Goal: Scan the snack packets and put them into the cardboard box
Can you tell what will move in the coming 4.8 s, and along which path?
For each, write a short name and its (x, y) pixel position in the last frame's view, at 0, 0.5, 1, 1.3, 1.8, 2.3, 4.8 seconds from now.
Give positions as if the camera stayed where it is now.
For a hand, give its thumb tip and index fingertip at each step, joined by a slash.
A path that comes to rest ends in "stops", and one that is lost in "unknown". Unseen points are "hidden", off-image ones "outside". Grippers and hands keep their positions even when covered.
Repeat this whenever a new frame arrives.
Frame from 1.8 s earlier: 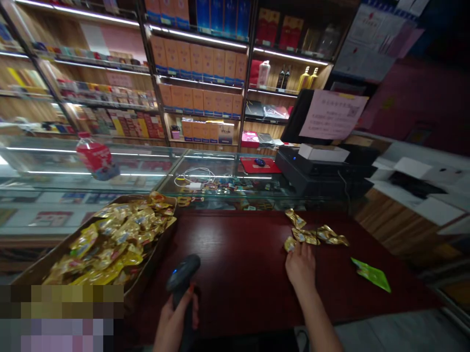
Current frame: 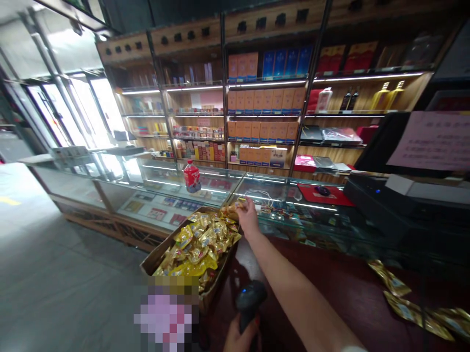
black handheld barcode scanner: (250, 301) (254, 299) (258, 297) (277, 316) (281, 321) (286, 326) (294, 339)
gold foil snack packet: (410, 313) (410, 313) (350, 297) (337, 290) (326, 305) (316, 301) hidden
gold foil snack packet: (389, 279) (389, 279) (389, 279) (389, 279) (389, 279) (389, 279) (317, 288)
right hand: (235, 206)/(241, 198) (358, 288)/(354, 273) (361, 310)/(360, 302) (348, 298)/(350, 295) (327, 306)/(323, 296) (316, 304)/(314, 292) (329, 291)/(326, 280)

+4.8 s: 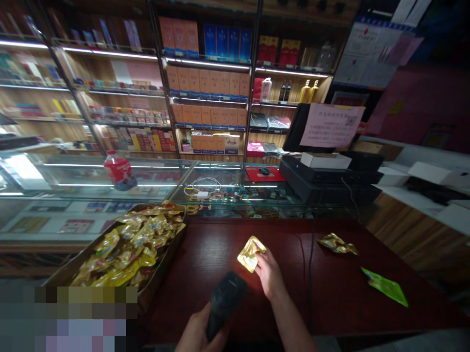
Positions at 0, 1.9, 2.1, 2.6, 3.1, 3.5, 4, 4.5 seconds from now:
black handheld barcode scanner: (226, 301) (200, 288) (202, 288) (220, 301) (229, 309) (225, 310) (217, 298) (203, 307)
gold foil snack packet: (331, 242) (280, 251) (271, 254) (258, 257) (256, 254) (248, 255) (231, 259) (220, 257)
gold foil snack packet: (347, 248) (284, 234) (243, 238) stops
left hand: (226, 328)/(229, 322) (207, 301)/(206, 308) (209, 303)/(206, 311) (228, 322)/(224, 328) (223, 344)/(233, 328) (220, 340)/(230, 330) (212, 329)/(223, 313) (200, 335)/(211, 317)
right hand: (257, 253)/(257, 245) (284, 250)/(281, 245) (272, 256)/(273, 239) (261, 257)/(262, 251) (258, 256)/(263, 246) (252, 255)/(257, 246) (238, 257)/(243, 246) (231, 256)/(237, 245)

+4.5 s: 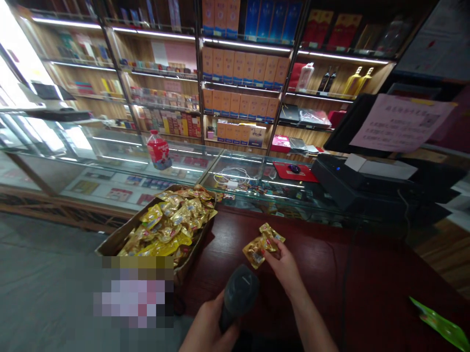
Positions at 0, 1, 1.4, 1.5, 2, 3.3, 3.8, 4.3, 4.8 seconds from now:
black handheld barcode scanner: (239, 293) (223, 276) (228, 273) (234, 282) (258, 297) (242, 287) (243, 283) (239, 283) (220, 277)
gold foil snack packet: (272, 234) (272, 234) (274, 251) (272, 254) (278, 252) (257, 250) (257, 249) (253, 251) (234, 235)
left hand: (237, 320)/(247, 305) (229, 289)/(226, 295) (236, 290)/(232, 295) (243, 297)/(238, 302) (255, 328)/(261, 325) (248, 310)/(245, 311) (250, 303)/(246, 306) (245, 303)/(242, 306) (226, 294)/(225, 296)
right hand: (264, 250)/(268, 240) (235, 212)/(232, 206) (269, 243)/(272, 240) (273, 245)/(273, 244) (284, 244)/(282, 244) (261, 241)/(263, 242) (262, 242)/(264, 242) (258, 243)/(259, 243) (240, 235)/(244, 230)

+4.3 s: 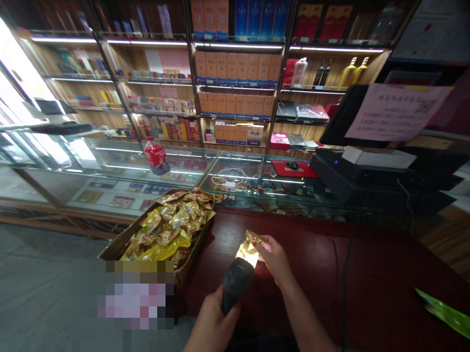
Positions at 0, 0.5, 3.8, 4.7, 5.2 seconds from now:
black handheld barcode scanner: (236, 282) (219, 277) hidden (211, 287) (247, 284)
green snack packet: (446, 314) hidden (261, 256) (175, 233) (168, 228)
gold foil snack packet: (250, 249) (229, 235) hidden hidden hidden
left hand: (243, 301)/(240, 304) (225, 294)/(225, 295) unknown
right hand: (254, 241)/(256, 241) (236, 235)/(241, 230) (264, 264)/(266, 266) (177, 236)/(176, 226) (247, 307)/(246, 284)

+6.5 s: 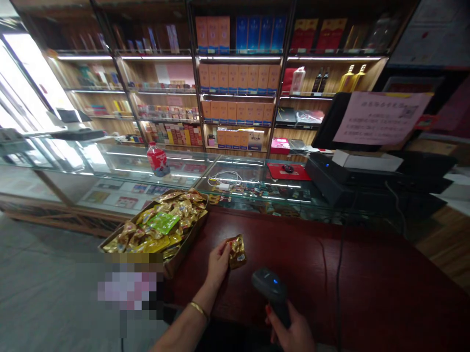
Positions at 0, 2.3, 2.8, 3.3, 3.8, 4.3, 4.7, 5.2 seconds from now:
black handheld barcode scanner: (272, 291) hidden (263, 284) (263, 287) (271, 294) (261, 285) (272, 284) (280, 263)
gold foil snack packet: (236, 251) (238, 251) (238, 254) (236, 253) (236, 251) (236, 252) (237, 251) (256, 268)
left hand: (233, 244)/(234, 240) (231, 243)/(233, 242) (233, 244)/(236, 242) (231, 244)/(234, 242) (229, 243)/(232, 241) (230, 244)/(232, 241) (231, 243)/(234, 243) (259, 271)/(254, 254)

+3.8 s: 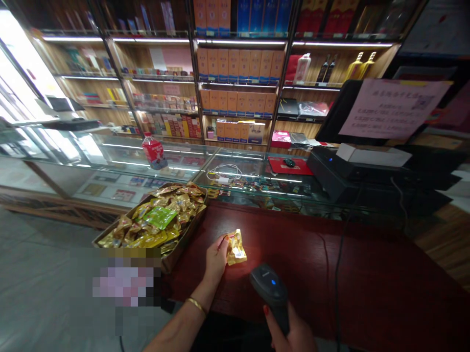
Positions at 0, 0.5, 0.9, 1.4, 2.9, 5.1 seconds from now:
black handheld barcode scanner: (270, 290) (260, 280) (272, 280) (280, 259) (261, 287) hidden
green snack packet: (159, 217) (159, 217) (159, 217) (159, 217) (159, 217) (239, 261)
gold foil snack packet: (235, 247) (235, 248) (236, 247) (256, 266) (237, 250) (330, 255)
left hand: (228, 238)/(231, 236) (229, 239)/(231, 236) (230, 238)/(233, 238) (259, 269)/(254, 250) (238, 251)/(238, 243) (219, 269)/(234, 263)
right hand: (268, 303)/(268, 294) (258, 294)/(258, 289) (267, 296)/(266, 292) (266, 272)/(270, 266) (257, 295)/(256, 293) unknown

